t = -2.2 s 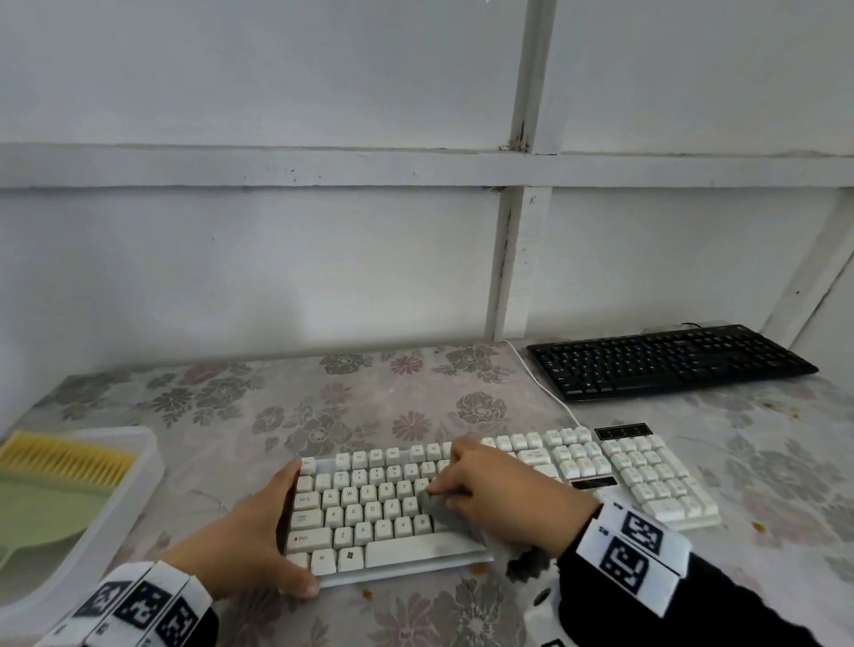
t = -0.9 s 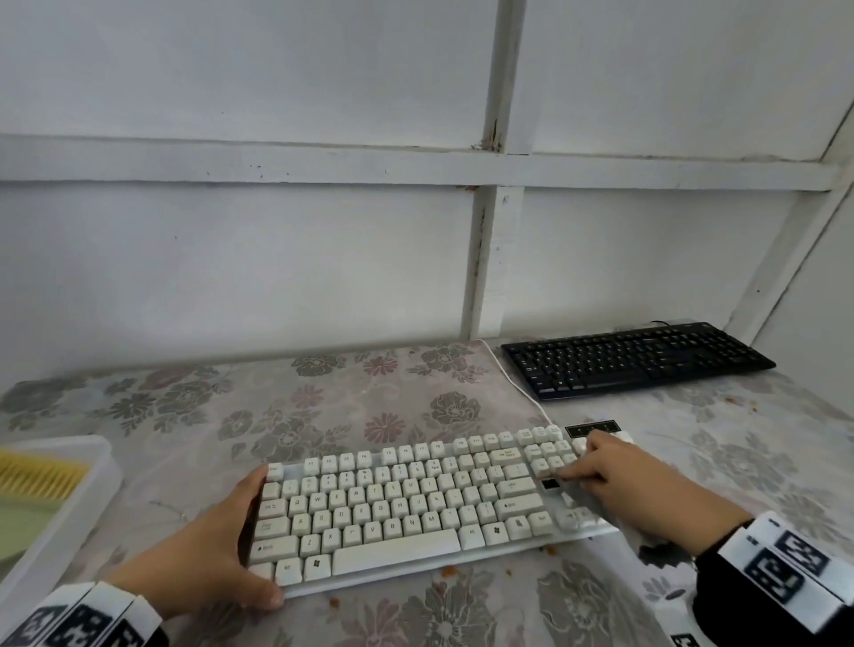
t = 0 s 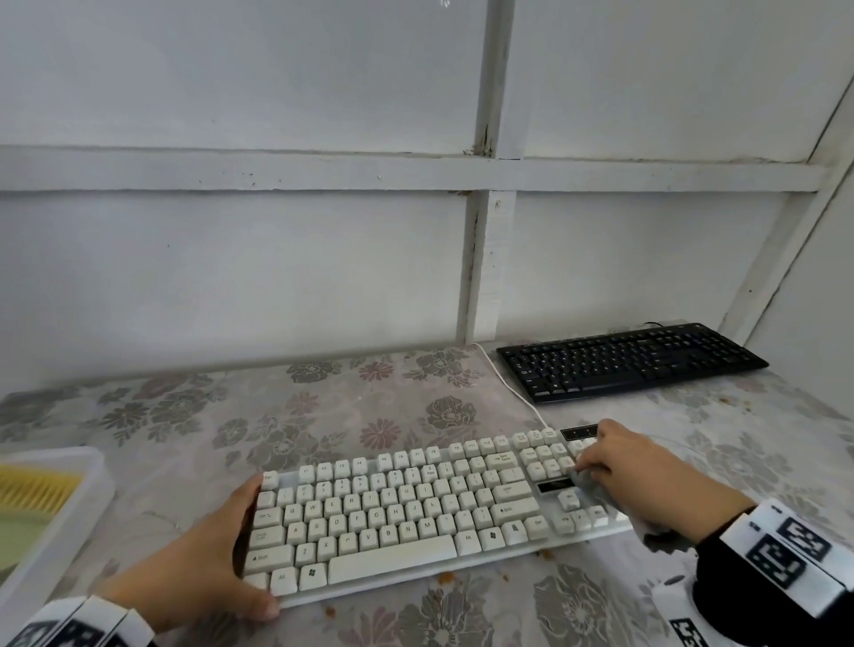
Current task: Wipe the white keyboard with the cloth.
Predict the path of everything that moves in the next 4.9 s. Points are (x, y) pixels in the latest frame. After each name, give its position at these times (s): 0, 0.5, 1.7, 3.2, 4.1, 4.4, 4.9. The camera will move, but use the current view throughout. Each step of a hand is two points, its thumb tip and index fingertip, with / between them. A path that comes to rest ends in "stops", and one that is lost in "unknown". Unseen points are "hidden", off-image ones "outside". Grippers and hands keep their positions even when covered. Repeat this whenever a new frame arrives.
grey cloth: (615, 507) (598, 515) (634, 513) (631, 516) (635, 509) (643, 506) (647, 501)
right hand: (583, 461)/(573, 481) (577, 481)/(573, 507) (588, 469)/(589, 485) (591, 478)/(589, 502) (593, 474)/(584, 470) (617, 470)/(607, 476) (603, 456)/(597, 465)

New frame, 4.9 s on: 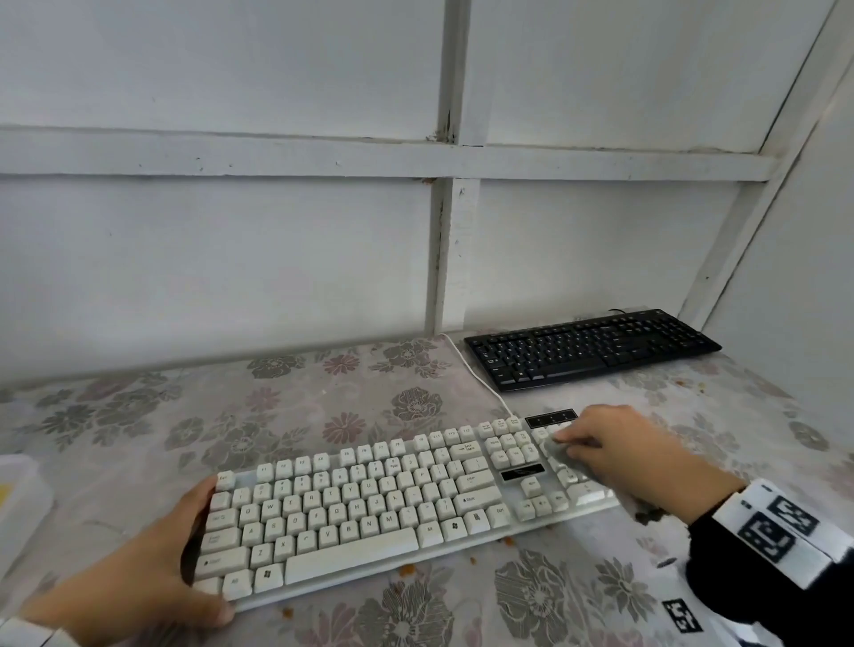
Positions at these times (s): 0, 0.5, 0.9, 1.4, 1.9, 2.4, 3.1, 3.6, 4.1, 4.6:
grey cloth: (604, 483) (618, 480) (611, 483) (525, 483) (423, 518) (314, 555) (342, 548) (361, 544) (227, 581) (351, 544)
left hand: (231, 638)/(238, 470) (235, 636)/(241, 471) (233, 639)/(238, 469) (239, 624)/(235, 469) (240, 621)/(216, 463) (238, 614)/(231, 470) (235, 616)/(216, 463) (232, 617)/(229, 471) (235, 613)/(215, 464) (233, 610)/(234, 471)
right hand: (562, 441)/(558, 450) (590, 444)/(582, 455) (573, 446)/(559, 445) (471, 444)/(461, 441) (217, 554)/(216, 549) (308, 537)/(301, 555) (212, 568)/(208, 554) (334, 516)/(347, 526) (202, 551)/(195, 558) (325, 519)/(345, 536)

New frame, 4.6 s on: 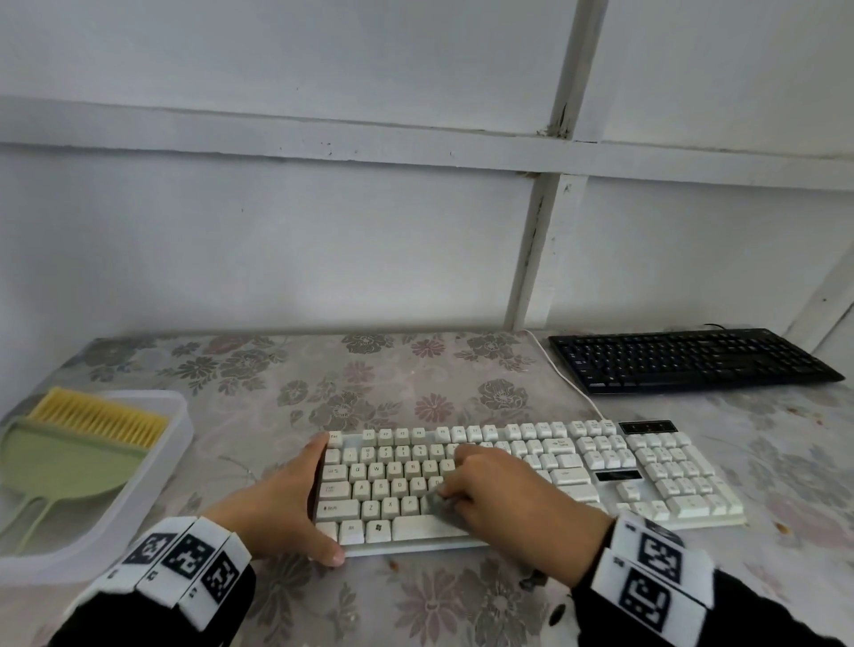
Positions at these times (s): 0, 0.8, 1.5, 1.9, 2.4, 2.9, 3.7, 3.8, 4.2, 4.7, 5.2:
white keyboard: (523, 480) (517, 483) (516, 483) (516, 483) (513, 484) (512, 481) (511, 482) stops
grey cloth: (455, 515) (565, 528) (503, 522) (623, 526) (645, 532) (709, 505) (737, 507) (740, 507) (700, 526) (734, 517) (754, 524)
left hand: (348, 554)/(345, 432) (353, 568)/(337, 430) (358, 566)/(338, 430) (355, 564)/(338, 427) (359, 568)/(349, 432) (363, 570)/(342, 430) (359, 567)/(339, 429) (358, 571)/(339, 428) (356, 575)/(342, 429) stops
right hand: (434, 487)/(448, 507) (521, 493)/(530, 508) (467, 487)/(473, 501) (573, 484)/(592, 506) (622, 491)/(600, 503) (647, 455)/(637, 464) (738, 544)/(712, 516) (703, 469)/(705, 485) (654, 478)/(634, 479) (689, 482)/(675, 481) (702, 473)/(674, 459)

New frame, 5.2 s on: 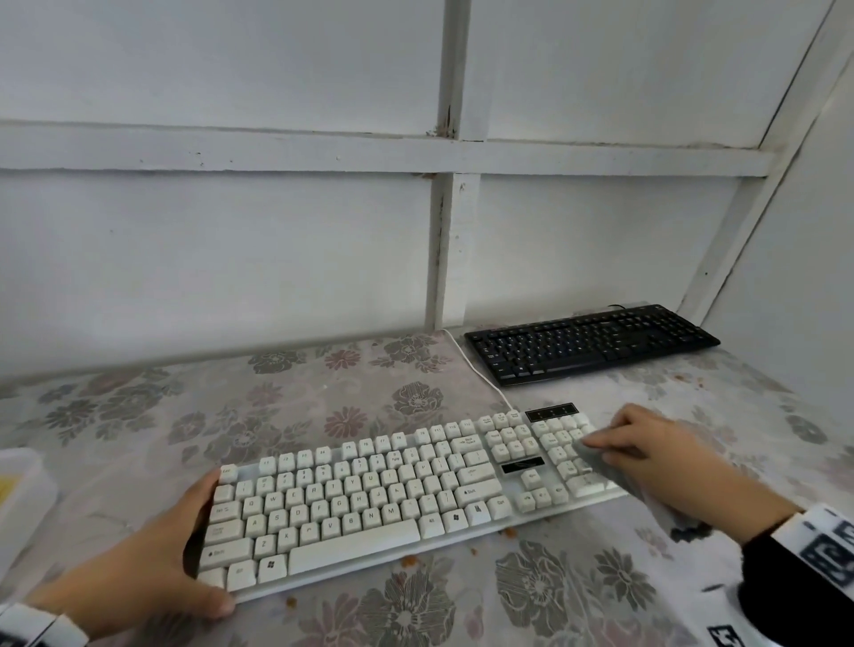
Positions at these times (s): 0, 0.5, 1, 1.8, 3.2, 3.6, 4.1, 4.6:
grey cloth: (638, 492) (650, 483) (236, 567) (416, 555) (493, 550) (475, 555) (553, 545) (568, 543)
left hand: (235, 627)/(235, 465) (243, 620)/(238, 464) (224, 623)/(225, 462) (215, 623)/(229, 464) stops
right hand: (593, 451)/(570, 441) (602, 435)/(581, 427) (222, 548)/(205, 553) (373, 516)/(362, 523) (449, 518)/(454, 522) (430, 510)/(407, 497) (504, 495)/(493, 503) (511, 495)/(505, 499)

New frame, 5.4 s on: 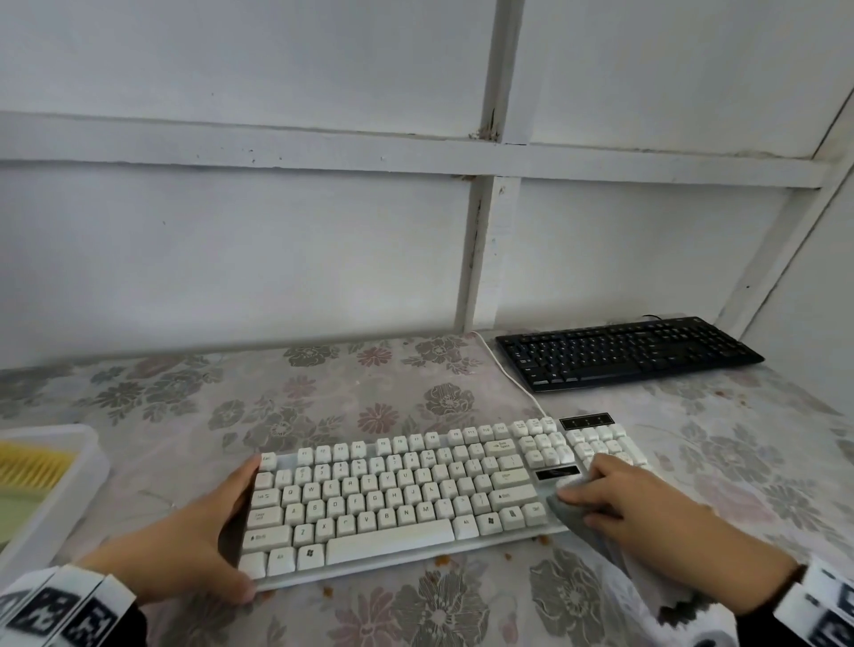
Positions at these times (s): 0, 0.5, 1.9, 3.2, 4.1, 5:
grey cloth: (615, 547) (644, 532) (678, 545) (684, 564) (673, 462) (772, 499)
left hand: (259, 606)/(268, 453) (260, 612)/(268, 451) (256, 615)/(273, 451) (256, 610)/(275, 455) (264, 610)/(272, 451) (271, 603)/(277, 469)
right hand: (570, 509)/(556, 509) (585, 486)/(595, 499) (631, 500)/(599, 472) (631, 529)/(617, 551) (647, 442)/(624, 427) (746, 476)/(700, 466)

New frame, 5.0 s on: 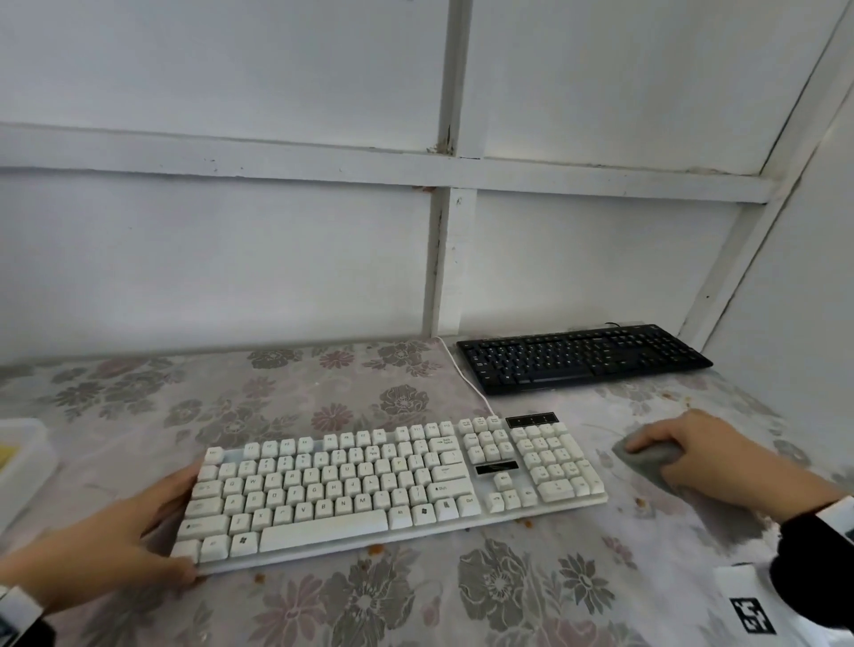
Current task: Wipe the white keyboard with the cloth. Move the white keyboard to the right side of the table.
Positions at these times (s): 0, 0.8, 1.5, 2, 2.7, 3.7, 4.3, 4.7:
white keyboard: (391, 486) (409, 478) (409, 478) (409, 478) (409, 478) (392, 485) (395, 481) (331, 466)
grey cloth: (683, 487) (177, 454) outside outside outside stops
green dustpan with yellow brush: (4, 456) (4, 456) outside outside outside outside stops
left hand: (197, 586)/(220, 461) outside outside outside outside (227, 543)/(222, 443) (228, 551)/(205, 452) (176, 528)/(139, 464)
right hand: (667, 468)/(624, 459) (171, 408)/(175, 384) outside outside outside/(36, 445) (527, 499)/(573, 437) (538, 503)/(561, 431) (472, 471)/(491, 416)

